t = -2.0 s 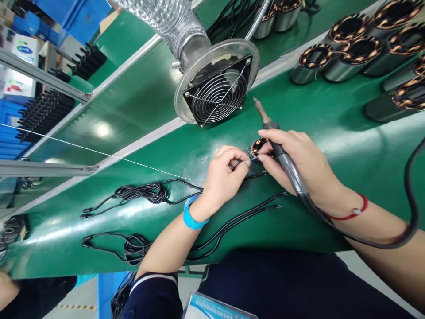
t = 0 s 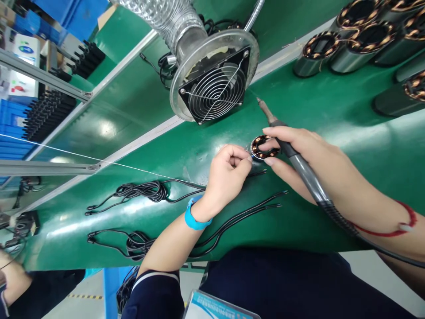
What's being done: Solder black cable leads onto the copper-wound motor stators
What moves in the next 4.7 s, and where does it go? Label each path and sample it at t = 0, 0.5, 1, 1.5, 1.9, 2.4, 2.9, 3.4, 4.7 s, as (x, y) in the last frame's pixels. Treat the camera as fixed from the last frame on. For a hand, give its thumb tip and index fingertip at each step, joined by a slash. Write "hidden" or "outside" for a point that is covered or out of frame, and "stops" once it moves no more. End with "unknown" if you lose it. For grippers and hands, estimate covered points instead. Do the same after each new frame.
soldering iron: (297, 161) (279, 157) (285, 162) (285, 155) (313, 143) outside (389, 106) outside (275, 152)
copper-wound stator: (264, 148) (260, 151) (265, 158) (259, 156) (213, 136) stops
copper-wound stator: (402, 97) (402, 97) (402, 97) (402, 97) (402, 97) (402, 97) (402, 97) (389, 95) (255, 153)
bundled black cable: (145, 191) (141, 191) (144, 189) (139, 191) (125, 194) (135, 194) stops
thin solder wire: (126, 167) (119, 157) (123, 162) (114, 148) (82, 143) (92, 152) (89, 161) (82, 158) (87, 141)
left hand: (248, 159)/(248, 161) (246, 162)/(240, 164) (264, 158)/(250, 163) (246, 154)/(249, 161) (193, 144)/(195, 136) (200, 160)/(210, 171) (234, 180)/(241, 193) (228, 180)/(229, 197) (238, 151)/(244, 152)
right hand: (268, 154)/(256, 132) (260, 156)/(247, 137) (261, 162)/(250, 142) (260, 148)/(253, 131) (284, 137)/(275, 119) (402, 110)/(397, 89) (369, 104)/(359, 105) (378, 98)/(375, 89) (252, 159)/(248, 141)

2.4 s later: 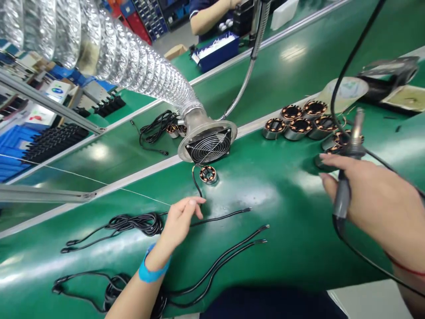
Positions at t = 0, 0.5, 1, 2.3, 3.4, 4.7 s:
soldering iron: (347, 175) (316, 169) (334, 162) (254, 193) (256, 193) (263, 201)
copper-wound stator: (329, 161) (329, 161) (319, 160) (241, 192) (243, 192) (242, 188)
thin solder wire: (113, 185) (106, 193) (102, 189) (109, 176) (113, 186) (110, 181)
left hand: (198, 196)/(205, 205) (224, 215)/(231, 228) (219, 215)/(220, 231) (227, 189)/(232, 190) (243, 208)/(245, 214) (234, 199)/(231, 213)
right hand: (319, 174)/(314, 161) (306, 166)/(301, 166) (310, 163)/(308, 157) (238, 198)/(234, 183) (241, 199)/(236, 183) (238, 205)/(243, 183)

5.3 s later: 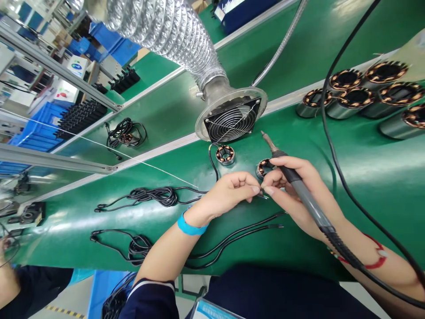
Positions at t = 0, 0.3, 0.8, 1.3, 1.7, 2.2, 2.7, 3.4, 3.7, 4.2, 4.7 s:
soldering iron: (297, 183) (329, 186) (322, 204) (318, 204) (318, 197) (309, 182) (291, 176) (293, 180) (291, 184) (321, 193) (323, 213)
bundled black cable: (154, 196) (156, 193) (163, 191) (164, 191) (164, 191) (164, 192) (160, 192) (160, 193) (160, 193) (161, 193) (164, 192)
thin solder wire: (133, 159) (138, 154) (153, 154) (159, 157) (159, 157) (157, 156) (150, 155) (147, 151) (150, 151) (149, 170) (157, 168)
left hand: (269, 188)/(256, 192) (251, 169)/(251, 172) (248, 170)/(250, 174) (250, 167)/(250, 173) (251, 167)/(252, 172) (251, 166)/(252, 172) (246, 166)/(247, 171) (265, 175)/(265, 176) (254, 176)/(258, 181) (249, 182)/(252, 184) (250, 180)/(251, 182)
right hand: (265, 185)/(270, 165) (295, 179)/(292, 160) (295, 193)/(291, 190) (291, 194)/(288, 187) (287, 190)/(284, 176) (280, 177)/(277, 153) (268, 173)/(267, 153) (267, 172)/(266, 153) (266, 173)/(261, 156) (289, 184)/(289, 170) (293, 201)/(288, 198)

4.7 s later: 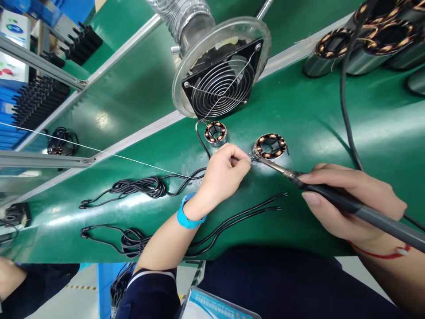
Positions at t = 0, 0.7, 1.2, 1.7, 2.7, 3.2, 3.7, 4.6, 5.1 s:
soldering iron: (339, 199) (332, 196) (314, 174) (294, 168) (334, 180) (341, 206) (335, 205) (296, 164) (310, 163)
thin solder wire: (126, 159) (129, 160) (120, 154) (110, 125) (122, 141) (134, 142) (137, 146) stops
left hand: (245, 162)/(246, 165) (247, 158)/(246, 163) (246, 158)/(246, 160) (254, 160)/(259, 164) (245, 158)/(249, 162) stops
right hand: (298, 185)/(293, 182) (294, 186)/(291, 170) (274, 161)/(264, 139) (264, 158)/(258, 131) (290, 164)/(286, 141) (301, 191)/(297, 184) (296, 190)/(291, 180) (269, 150)/(254, 131) (276, 150)/(265, 129)

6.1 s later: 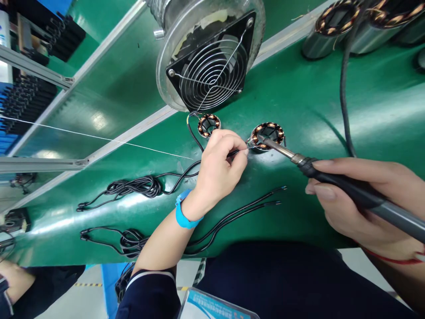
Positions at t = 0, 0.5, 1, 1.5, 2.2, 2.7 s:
soldering iron: (352, 191) (316, 150) (297, 149) (286, 152) (287, 158) (305, 150)
copper-wound stator: (268, 137) (267, 137) (264, 135) (263, 148) (265, 152) (245, 149)
bundled black cable: (137, 187) (135, 188) (134, 188) (133, 189) (132, 191) (122, 193)
thin solder wire: (126, 143) (117, 140) (116, 133) (103, 158) (97, 160) (69, 152)
left hand: (241, 150)/(244, 154) (241, 148)/(245, 153) (252, 148)/(256, 146) (243, 145)/(237, 152) (247, 142)/(243, 159) (220, 148)/(220, 156)
right hand: (304, 179)/(304, 164) (275, 144)/(263, 116) (269, 141)/(259, 118) (263, 151)/(250, 126) (261, 154)/(252, 133) (276, 144)/(267, 120)

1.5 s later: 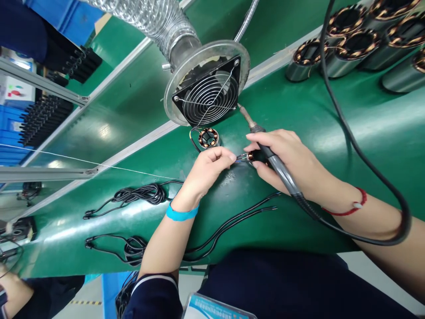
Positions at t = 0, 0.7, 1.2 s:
soldering iron: (274, 161) (275, 166) (288, 160)
copper-wound stator: (256, 158) (257, 161) (241, 158)
bundled black cable: (142, 194) (141, 196) (132, 198)
thin solder wire: (120, 167) (115, 170) (91, 163)
left hand: (237, 155)/(233, 162) (241, 153)/(238, 168) (219, 158)/(219, 165)
right hand: (256, 161)/(242, 139) (254, 163)/(244, 145) (265, 155)/(254, 135)

